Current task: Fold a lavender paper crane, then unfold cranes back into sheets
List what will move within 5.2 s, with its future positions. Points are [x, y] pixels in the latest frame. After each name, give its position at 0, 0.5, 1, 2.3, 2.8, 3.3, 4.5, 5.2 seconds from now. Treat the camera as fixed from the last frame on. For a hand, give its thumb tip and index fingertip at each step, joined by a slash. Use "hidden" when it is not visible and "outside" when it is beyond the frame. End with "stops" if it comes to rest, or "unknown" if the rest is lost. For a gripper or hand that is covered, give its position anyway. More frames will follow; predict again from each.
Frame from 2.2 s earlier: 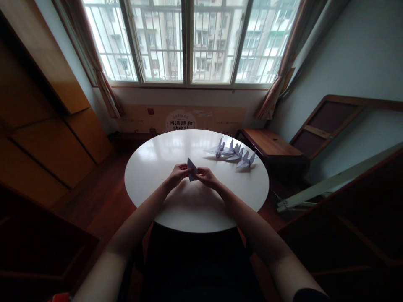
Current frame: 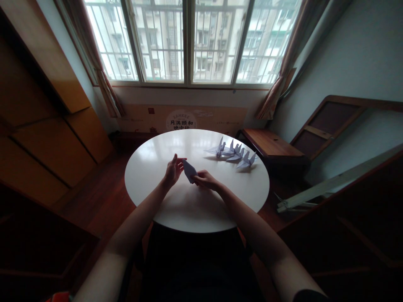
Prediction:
lavender paper crane: [190, 171] [192, 171] [193, 172] [192, 171] [191, 171] [191, 172] [195, 164] [196, 168]
left hand: [179, 154]/[183, 161] [185, 161]/[187, 159] [185, 163]/[185, 162] [192, 165]/[193, 170] unknown
right hand: [190, 177]/[194, 184] [195, 173]/[197, 180] [195, 174]/[196, 181] [191, 179]/[191, 181] [193, 172]/[194, 183] [193, 171]/[195, 182] [198, 169]/[196, 166] [197, 167]/[199, 167]

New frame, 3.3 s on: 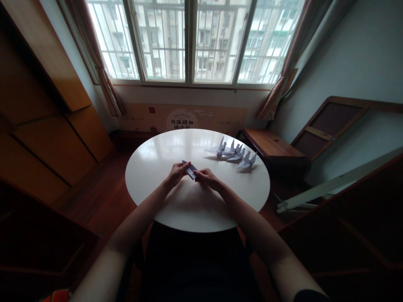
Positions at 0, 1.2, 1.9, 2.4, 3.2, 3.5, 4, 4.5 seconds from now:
lavender paper crane: [191, 171] [195, 163] [196, 168] stops
left hand: [191, 163]/[191, 167] [195, 168]/[194, 166] [196, 171]/[196, 162] [196, 170]/[194, 161] [196, 169]/[196, 172] stops
right hand: [194, 170]/[196, 181] [198, 168]/[197, 166] [198, 166]/[200, 166] [196, 169]/[202, 164] [197, 169]/[197, 169] [197, 169]/[197, 169] stops

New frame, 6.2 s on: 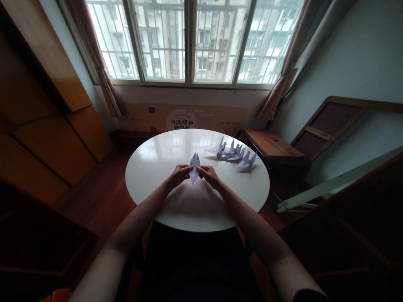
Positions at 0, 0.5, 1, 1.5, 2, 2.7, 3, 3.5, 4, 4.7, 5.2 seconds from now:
left hand: [195, 167]/[193, 172] [198, 171]/[194, 167] [196, 168]/[194, 160] [196, 167]/[193, 157] [196, 167]/[193, 159] [194, 168]/[192, 168] [194, 167]/[194, 168] [198, 170]/[190, 156] [196, 168]/[195, 171] stops
right hand: [196, 167]/[200, 175] [198, 166]/[204, 173] [197, 166]/[198, 165] [196, 167]/[198, 157] [197, 167]/[199, 157] [198, 168]/[196, 167] [198, 169]/[196, 169] [197, 167]/[198, 169] stops

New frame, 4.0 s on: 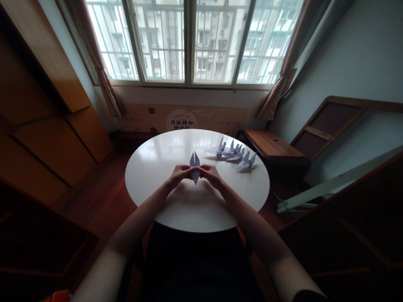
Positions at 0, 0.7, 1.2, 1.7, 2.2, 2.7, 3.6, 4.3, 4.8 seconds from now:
lavender paper crane: [195, 169] [195, 169] [196, 169] [195, 170] [194, 170] [193, 175] [192, 178] [186, 179] [186, 180]

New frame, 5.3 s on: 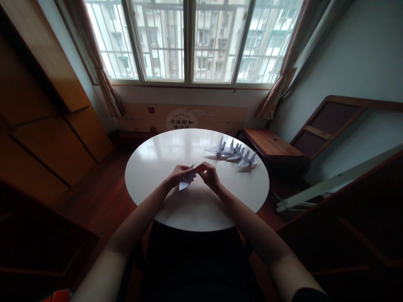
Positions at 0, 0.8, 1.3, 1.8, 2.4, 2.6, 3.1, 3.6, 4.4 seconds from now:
lavender paper crane: [187, 179] [186, 178] [186, 179] [186, 178] [185, 180] [185, 180] [185, 180] [189, 177] [195, 165]
right hand: [196, 169]/[196, 172] [195, 168]/[197, 167] [196, 170]/[198, 166] [195, 167]/[195, 169] [194, 169]/[197, 171] [194, 169]/[197, 171] [194, 169]/[197, 172] [200, 162]/[199, 167] [204, 160]/[204, 162]

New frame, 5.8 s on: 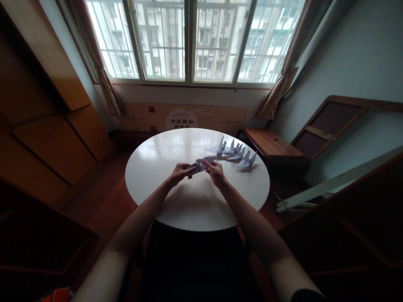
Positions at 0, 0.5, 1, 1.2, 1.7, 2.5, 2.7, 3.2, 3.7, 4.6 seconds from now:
lavender paper crane: [199, 166] [200, 166] [200, 166] [200, 166] [200, 167] [200, 163] [203, 163] [209, 162] [207, 161] [221, 161]
left hand: [197, 169]/[194, 173] [197, 168]/[194, 172] [197, 168]/[194, 172] [197, 169]/[193, 173] [196, 169]/[193, 173] [192, 165]/[190, 170] [192, 164]/[189, 168] stops
right hand: [203, 161]/[203, 164] [204, 160]/[205, 163] [205, 160]/[206, 163] [205, 160]/[206, 163] [205, 160]/[207, 163] [207, 157]/[209, 161] [210, 156]/[214, 162] [219, 159]/[224, 156] [214, 159]/[216, 158] [228, 158]/[228, 159]

